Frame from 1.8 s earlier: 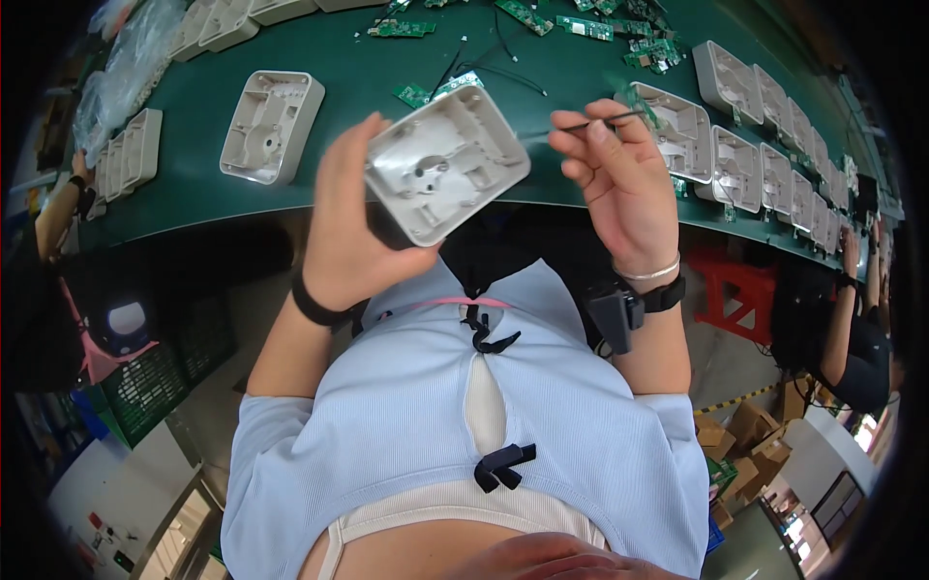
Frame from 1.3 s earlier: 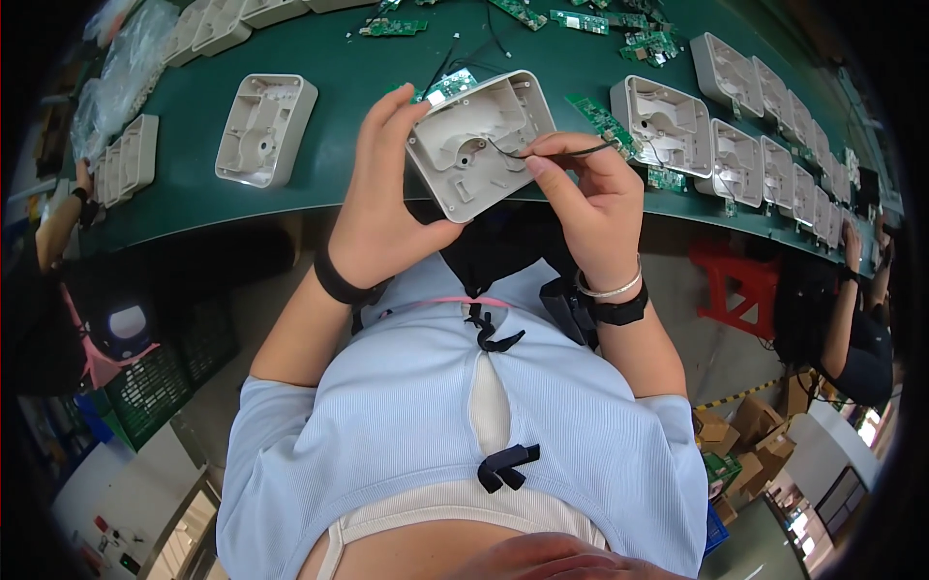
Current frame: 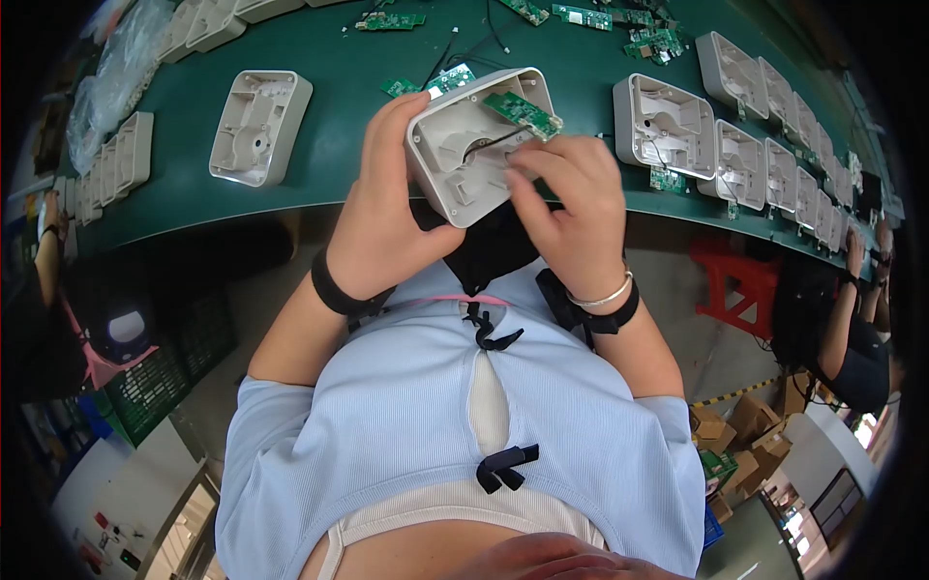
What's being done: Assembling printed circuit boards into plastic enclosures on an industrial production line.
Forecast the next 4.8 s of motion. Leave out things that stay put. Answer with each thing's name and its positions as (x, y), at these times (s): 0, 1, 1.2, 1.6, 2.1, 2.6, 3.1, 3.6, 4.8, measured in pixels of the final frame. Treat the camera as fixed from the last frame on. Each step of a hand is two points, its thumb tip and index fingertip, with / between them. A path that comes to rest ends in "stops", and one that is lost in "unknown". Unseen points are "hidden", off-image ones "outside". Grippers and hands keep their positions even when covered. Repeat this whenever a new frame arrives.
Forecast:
white plastic enclosure: (483, 145) (474, 136) (473, 138) (528, 151) (551, 105) (556, 93) stops
white plastic enclosure: (260, 128) (260, 128) (260, 128) (260, 128) (260, 128) (260, 128) (260, 128) (260, 128) (366, 151)
green circuit board with black wire: (523, 115) (490, 209) (488, 216) (529, 223) (547, 168) (554, 161) (561, 153) stops
green circuit board with black wire: (450, 80) (450, 80) (450, 80) (450, 80) (399, 51) (351, 15) (391, 116) (439, 48) (421, 155)
left hand: (455, 213)/(430, 98) (458, 214)/(416, 97) (456, 217)/(414, 101) (431, 128)/(433, 78) (383, 61)/(394, 48) (324, 15)/outside (374, 118)/(375, 82) (291, 180)/(214, 155) (380, 222)/(299, 142)
right hand: (523, 175)/(526, 161) (496, 221)/(497, 195) (501, 213)/(496, 192) (550, 221)/(533, 205) (567, 168)/(553, 152) (514, 167)/(499, 139) (418, 114)/(387, 143) (432, 85)/(407, 83) (390, 184)/(373, 177)

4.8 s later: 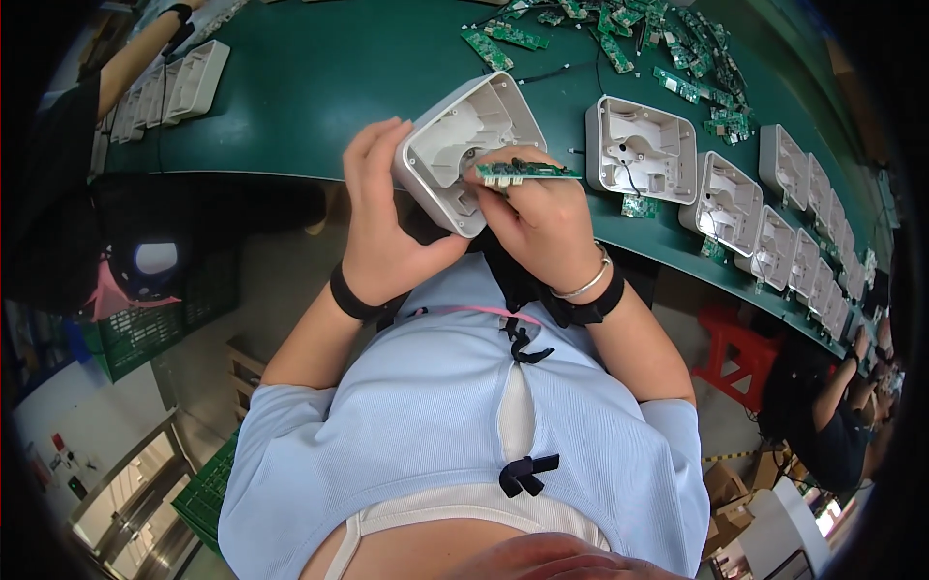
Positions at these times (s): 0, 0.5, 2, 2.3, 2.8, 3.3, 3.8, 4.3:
white plastic enclosure: (467, 152) (467, 148) (457, 147) (456, 145) (504, 139) (523, 123) (515, 104) (515, 104)
green circuit board with black wire: (525, 173) (517, 143) (474, 216) (471, 216) (472, 196) (486, 184) (495, 181) (495, 181)
green circuit board with black wire: (488, 49) (488, 49) (488, 49) (488, 49) (488, 49) (488, 46) (512, 22) (494, 17)
left hand: (456, 223)/(407, 123) (443, 218)/(407, 114) (441, 221)/(393, 114) (435, 222)/(395, 111) (414, 171)/(450, 90) (474, 54)/(488, 45) (490, 38)/(499, 28) (483, 54)/(493, 30)
right hand: (481, 190)/(470, 179) (520, 192)/(528, 174) (493, 225)/(489, 218) (478, 217)/(476, 196) (483, 198)/(481, 189) (505, 181)/(505, 155) (527, 70)/(532, 28) (529, 88)/(530, 65)

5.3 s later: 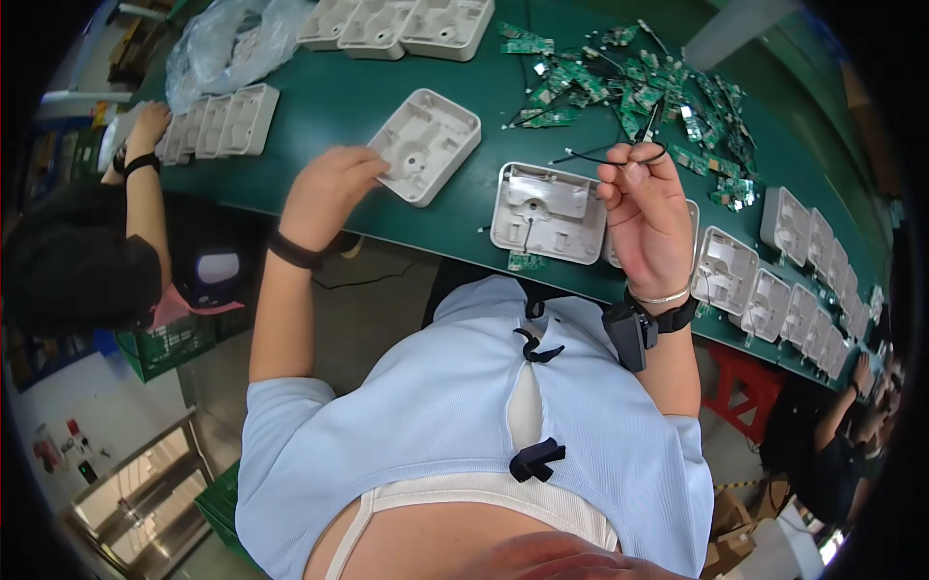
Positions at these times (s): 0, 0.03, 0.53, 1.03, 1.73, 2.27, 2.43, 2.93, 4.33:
white plastic enclosure: (424, 145) (420, 152) (407, 167) (465, 150) (508, 151) (509, 154) (505, 153) (491, 149) (437, 180)
green circuit board with black wire: (649, 123) (642, 124) (625, 134) (592, 99) (540, 112) (528, 123) (521, 116) (518, 105) (450, 254)
left hand: (370, 180)/(380, 162) (368, 192)/(379, 175) (406, 228)/(357, 165) (452, 218)/(387, 129) (493, 224)/(445, 117) (498, 231)/(445, 126) (494, 229)/(440, 125) (480, 229)/(421, 121) (428, 250)/(372, 147)
right hand: (634, 173)/(633, 156) (628, 171)/(628, 155) (572, 161)/(567, 143) (519, 174)/(523, 149) (522, 180)/(524, 173) (519, 189)/(522, 179) (509, 193)/(512, 178) (527, 191)/(531, 171) (458, 257)/(460, 237)

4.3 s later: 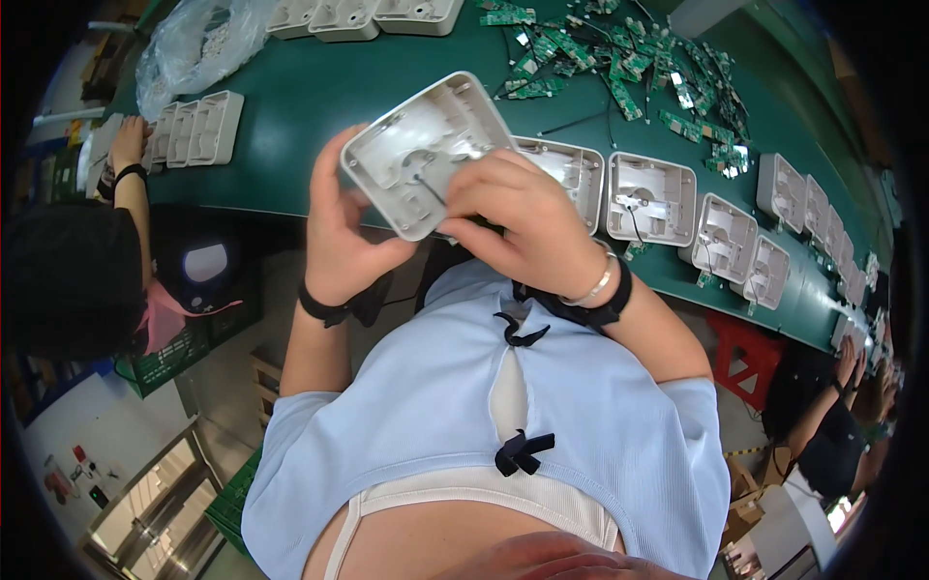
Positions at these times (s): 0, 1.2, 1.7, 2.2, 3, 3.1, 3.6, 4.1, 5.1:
white plastic enclosure: (650, 199) (650, 199) (650, 199) (780, 276) (790, 296) stops
white plastic enclosure: (559, 181) (559, 181) (559, 181) (728, 256) (761, 289) stops
white plastic enclosure: (428, 155) (430, 167) (456, 165) (672, 227) (721, 249) (721, 249) (721, 249) (721, 249) (709, 244)
white enclosure with wired board: (721, 236) (721, 236) (727, 246) (800, 277) (815, 275) (815, 275) (815, 275) (818, 275) (838, 326)
white enclosure with wired board: (765, 268) (765, 268) (765, 268) (765, 268) (827, 327) (827, 328) (838, 324) (849, 333) (849, 333)
green circuit board with black wire: hidden (633, 249) (633, 249) (757, 307) (780, 329) (780, 329) (780, 329) (780, 329) hidden
green circuit board with black wire: (521, 238) (521, 238) (521, 238) (702, 294) (740, 320) stops
green circuit board with black wire: (447, 232) (431, 221) (450, 219) (666, 277) (711, 291) (711, 291) (711, 291) (711, 291) (697, 287)
left hand: (422, 230)/(357, 126) (379, 214)/(379, 147) (383, 207)/(392, 140) (594, 253)/(615, 189) (633, 250)/(664, 192) (629, 243)/(662, 189) (596, 199)/(617, 149) (617, 222)/(641, 182) (660, 214)/(639, 203)
right hand: (455, 236)/(456, 214) (672, 212)/(737, 196) (687, 238)/(752, 231) (778, 284)/(812, 271) (806, 307)/(806, 316) (805, 308)/(804, 312) (824, 328)/(827, 328) (814, 295)/(811, 293) (767, 307)/(779, 304)

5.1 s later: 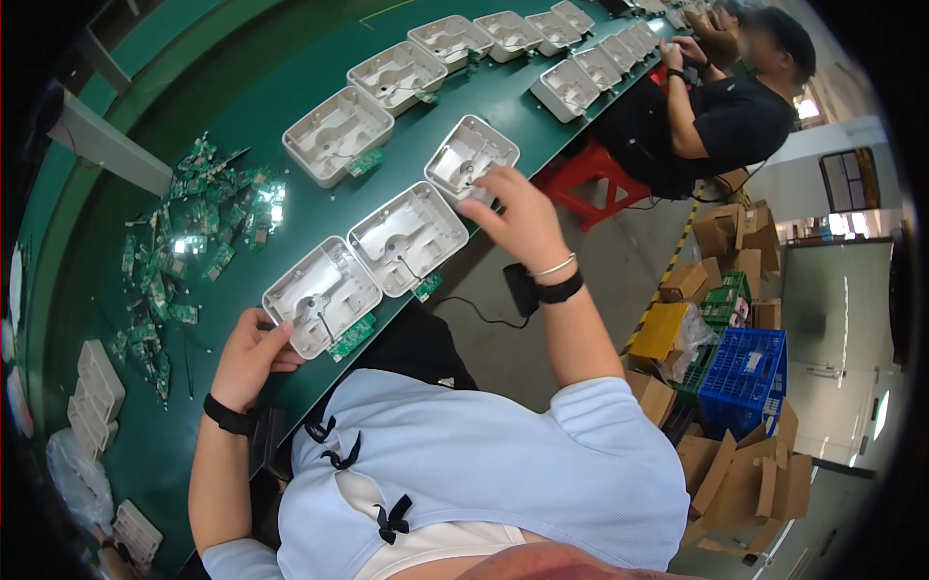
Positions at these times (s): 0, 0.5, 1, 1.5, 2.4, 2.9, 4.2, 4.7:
white plastic enclosure: (472, 157) (511, 118) (541, 96) (514, 115) stops
white plastic enclosure: (408, 238) (458, 173) (461, 159) stops
white plastic enclosure: (322, 296) (382, 231) stops
white plastic enclosure: (100, 378) (100, 378) (100, 378) (100, 378) (164, 424) (235, 417) (251, 348) (248, 356)
white plastic enclosure: (91, 413) (91, 413) (91, 413) (93, 403) (142, 453) (198, 451) stops
white plastic enclosure: (83, 431) (83, 431) (83, 431) (83, 431) (121, 480) (164, 482) (161, 466) (161, 466)
green circuit board with black wire: (427, 287) (485, 212) hidden hidden hidden hidden hidden hidden
green circuit board with black wire: (353, 336) (419, 266) (431, 248) stops
green circuit board with black wire: (181, 313) (181, 313) (181, 313) (181, 313) (181, 313) (223, 304) (283, 302) (270, 329)
left hand: (290, 321)/(284, 323) (364, 288)/(360, 267) (394, 284)/(380, 237) (106, 386)/(83, 401) (165, 461)/(141, 464) (231, 451)/(198, 457) (292, 383)/(206, 363) (286, 389)/(203, 362)
right hand: (471, 205)/(482, 182) (500, 157)/(514, 143) (534, 121)/(547, 111) (491, 146)/(498, 122) (225, 355)/(209, 335) (241, 282)/(239, 276) (279, 342)/(272, 332) (270, 346)/(258, 350)

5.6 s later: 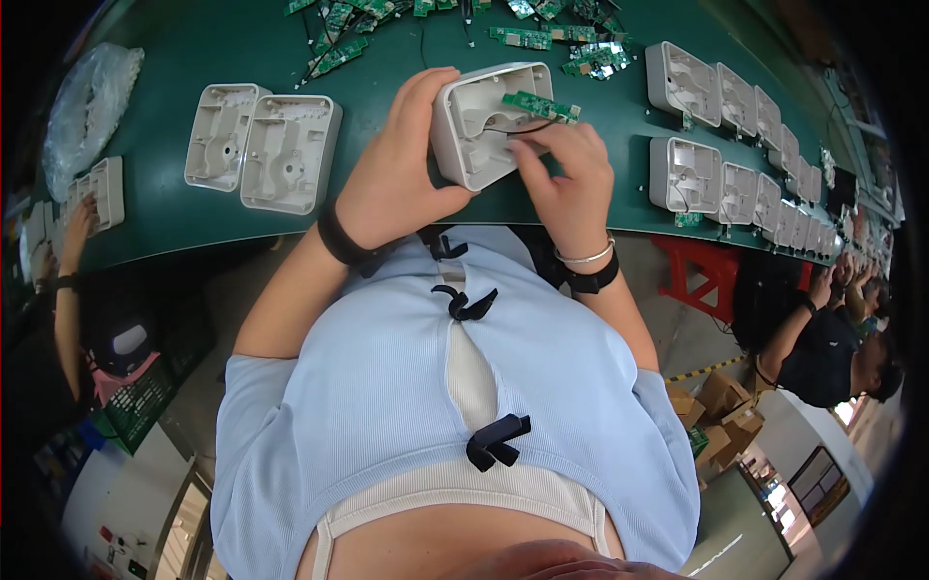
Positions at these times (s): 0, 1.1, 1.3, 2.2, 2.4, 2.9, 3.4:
white plastic enclosure: (492, 125) (488, 129) (483, 132) (619, 153) (615, 152) (622, 158) (622, 158)
white plastic enclosure: (290, 152) (290, 152) (290, 152) (295, 137) (326, 134) (394, 144) (390, 149)
green circuit board with black wire: (541, 107) (501, 192) (497, 195) (599, 199) (602, 201) hidden hidden
left hand: (465, 182)/(455, 74) (472, 197)/(443, 87) (472, 195)/(443, 85) (334, 180)/(312, 165) (344, 188)/(331, 178) (392, 214)/(393, 193) (376, 209)/(325, 116)
right hand: (522, 145)/(521, 136) (509, 197)/(512, 178) (513, 181)/(512, 160) (614, 204)/(605, 186) (618, 194)/(614, 170) (443, 21)/(450, 25) outside

